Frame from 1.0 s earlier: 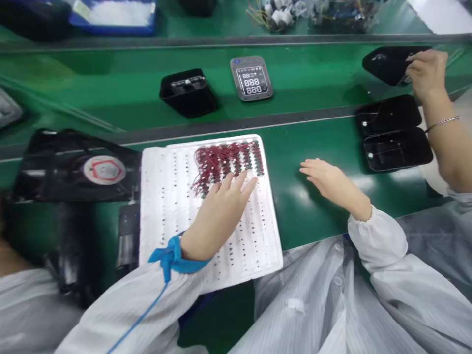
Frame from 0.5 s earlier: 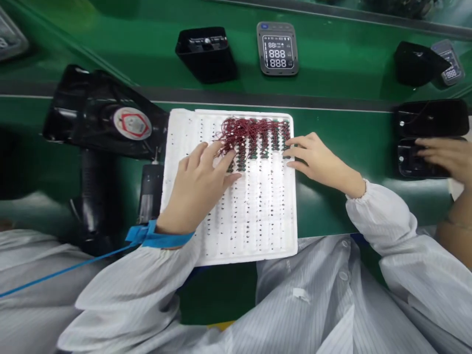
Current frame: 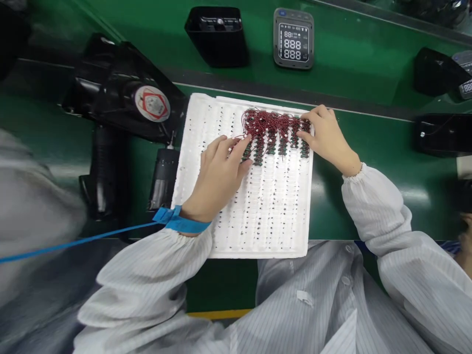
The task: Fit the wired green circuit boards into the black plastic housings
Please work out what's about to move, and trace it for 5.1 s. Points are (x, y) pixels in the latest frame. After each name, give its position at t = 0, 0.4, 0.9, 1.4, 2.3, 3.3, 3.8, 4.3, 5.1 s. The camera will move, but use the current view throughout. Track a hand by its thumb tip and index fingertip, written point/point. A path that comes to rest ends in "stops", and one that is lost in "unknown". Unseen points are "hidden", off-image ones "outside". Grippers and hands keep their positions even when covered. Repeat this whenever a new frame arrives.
left hand: (248, 160)/(250, 136) (248, 161)/(247, 135) (248, 163)/(245, 133) (264, 171)/(254, 141) (312, 170)/(302, 136) (313, 169)/(301, 136) (313, 169)/(300, 136) (313, 170)/(303, 135) (311, 169)/(301, 142)
right hand: (293, 133)/(296, 120) (292, 132)/(296, 130) (296, 129)/(299, 132) (298, 128)/(297, 121) (295, 123)/(302, 116) (300, 144)/(306, 148) (310, 149)/(301, 151) (305, 132)/(304, 146) (300, 132)/(305, 139)

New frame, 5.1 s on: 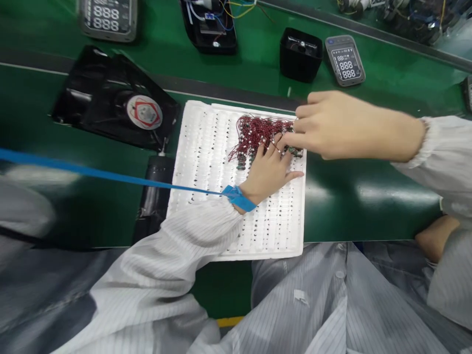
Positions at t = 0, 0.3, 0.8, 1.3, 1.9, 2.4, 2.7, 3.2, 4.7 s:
small green circuit board with red wires: hidden (345, 139) (336, 152) hidden hidden hidden hidden hidden (330, 167)
small round green circuit board with red wires: hidden hidden hidden hidden (307, 135) (278, 193) (266, 241) (239, 208) (229, 181)
green circuit board with long red wires: hidden hidden hidden hidden (306, 135) (276, 193) (262, 243) (237, 210) hidden
left hand: (303, 174)/(294, 149) (303, 170)/(298, 147) (317, 152)/(303, 148) (299, 139)/(297, 141) (310, 123)/(290, 133) (285, 192)/(264, 193) (271, 242)/(232, 248) (236, 202)/(226, 209) (229, 184)/(234, 177)
right hand: (292, 143)/(298, 149) (357, 114)/(342, 121) (341, 153)/(336, 154) (301, 125)/(297, 125) (297, 125)/(289, 119) (298, 126)/(290, 118) (296, 125)/(288, 117) (304, 119)/(294, 116) (328, 165)/(329, 163)

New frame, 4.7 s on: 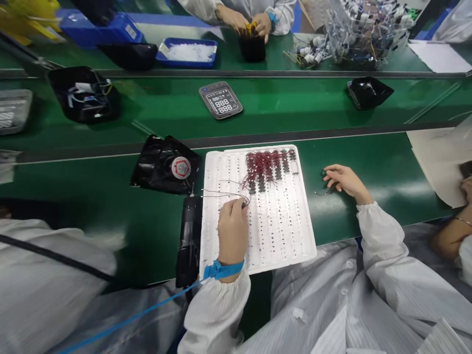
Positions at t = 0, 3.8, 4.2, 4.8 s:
small green circuit board with red wires: (324, 174) (321, 155) (320, 153) (317, 166)
small round green circuit board with red wires: (244, 205) hidden hidden (290, 190)
right hand: (323, 173)/(323, 171) (328, 157)/(316, 155) (327, 149)/(317, 153) (324, 162)/(311, 165)

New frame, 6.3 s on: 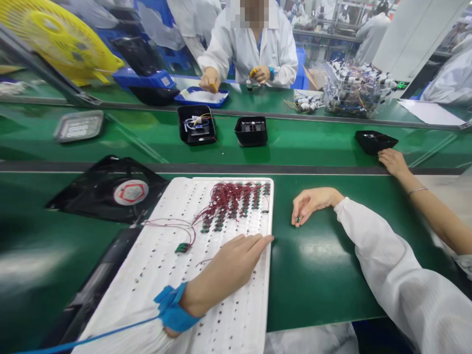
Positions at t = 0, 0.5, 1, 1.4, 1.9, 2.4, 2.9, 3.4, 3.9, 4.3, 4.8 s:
small round green circuit board with red wires: (271, 238) (273, 241) (274, 241) (273, 242) (276, 245) stops
left hand: (247, 249)/(270, 240) (247, 251)/(272, 239) (256, 252)/(274, 243) (256, 250)/(275, 242) (254, 253)/(275, 247) (254, 253)/(275, 246) (256, 251)/(275, 246) (257, 252)/(275, 246) (255, 252)/(276, 245) (253, 253)/(275, 246) (259, 257)/(278, 247)

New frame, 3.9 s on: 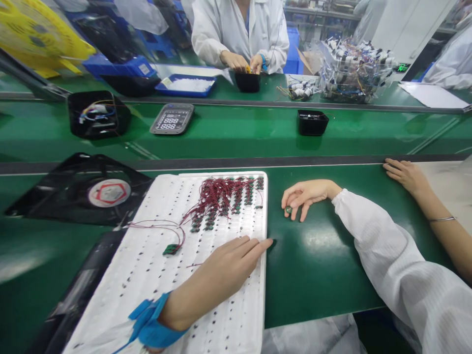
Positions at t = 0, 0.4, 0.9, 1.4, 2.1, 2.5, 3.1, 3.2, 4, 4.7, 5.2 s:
small round green circuit board with red wires: (271, 242) (271, 244) (271, 245) (266, 248) (262, 241) (257, 234) (254, 232) (251, 233) (254, 236) (248, 231) (245, 227)
left hand: (249, 251)/(271, 242) (246, 252)/(270, 243) (252, 256)/(273, 245) (237, 259)/(272, 250) (246, 255)/(273, 242) (236, 245)/(257, 234) (236, 235)/(239, 232) (234, 234)/(236, 230) (242, 235)/(245, 235) unknown

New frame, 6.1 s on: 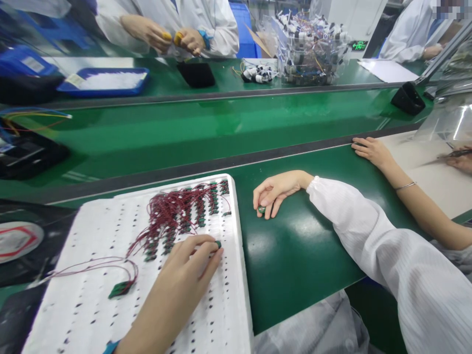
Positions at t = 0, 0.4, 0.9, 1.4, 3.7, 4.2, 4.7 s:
small green circuit board with red wires: (262, 209) (262, 210) (269, 211) (273, 212) hidden hidden hidden
left hand: (219, 249)/(218, 254) (223, 253)/(224, 253) (210, 248)/(213, 246) (207, 246)/(210, 242) (210, 251)/(214, 248) stops
right hand: (264, 208)/(257, 209) (264, 209)/(258, 209) (269, 212)/(262, 212) (274, 216)/(264, 216) unknown

